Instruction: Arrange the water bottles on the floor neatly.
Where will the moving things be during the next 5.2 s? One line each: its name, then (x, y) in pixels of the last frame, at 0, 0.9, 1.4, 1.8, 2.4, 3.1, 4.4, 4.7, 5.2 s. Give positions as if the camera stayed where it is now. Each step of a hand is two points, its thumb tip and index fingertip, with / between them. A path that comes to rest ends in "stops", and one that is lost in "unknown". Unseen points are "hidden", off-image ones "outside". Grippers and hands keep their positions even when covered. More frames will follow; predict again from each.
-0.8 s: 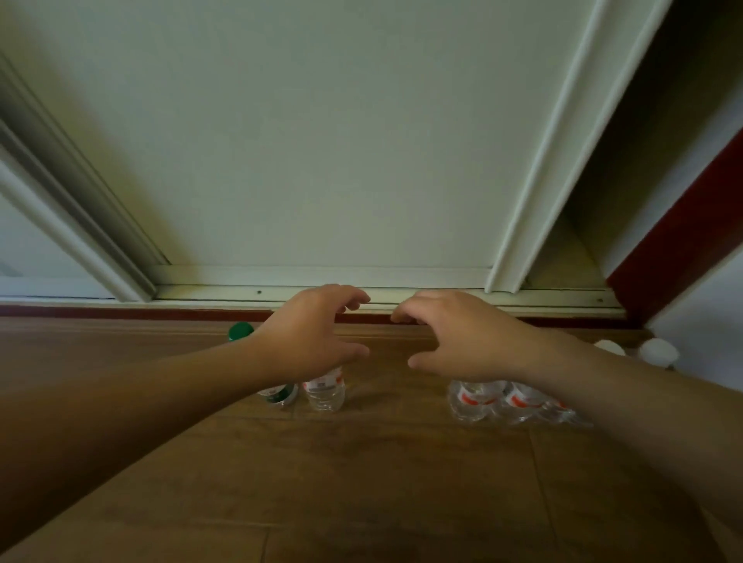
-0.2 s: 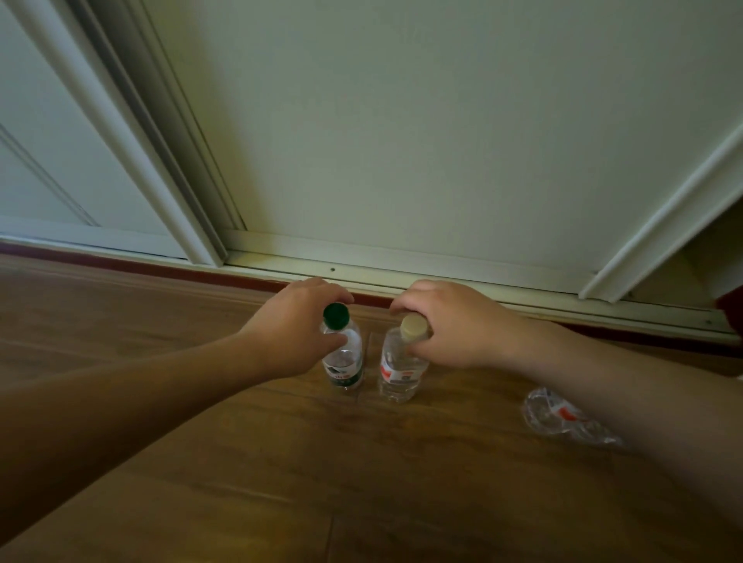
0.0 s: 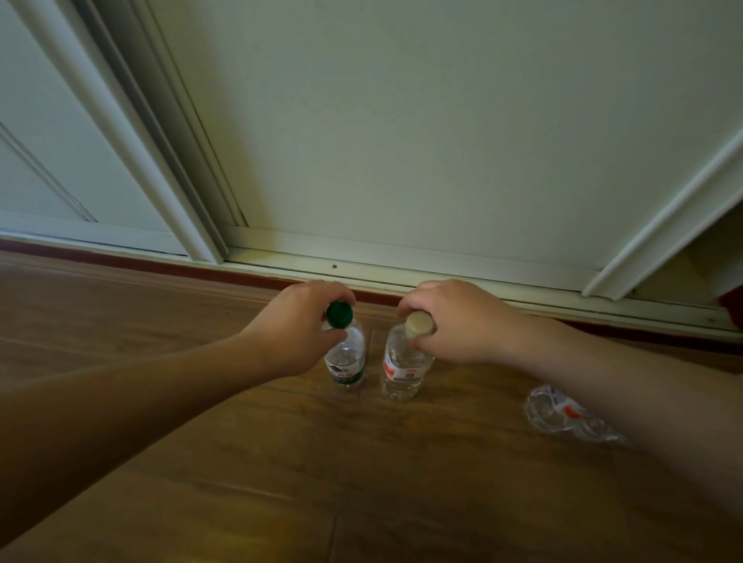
green-capped water bottle: (345, 352) (416, 372) (461, 382) (466, 384) (467, 384) (477, 384) stops
beige-capped water bottle with red and white label: (407, 360) (489, 382) (530, 394) (529, 394) (528, 390) (533, 394) (532, 390) stops
left hand: (347, 330)/(357, 299) (450, 350)/(446, 320) (503, 366)/(497, 334) (513, 367)/(509, 335) (513, 370)/(516, 338) (525, 370)/(523, 342) stops
right hand: (409, 332)/(391, 309) (525, 364)/(496, 355) (582, 366)/(542, 371) (579, 367)/(535, 367) (554, 366)/(534, 345) (558, 370)/(536, 351) (562, 367)/(532, 342) (552, 367)/(531, 343) (555, 366)/(535, 344)

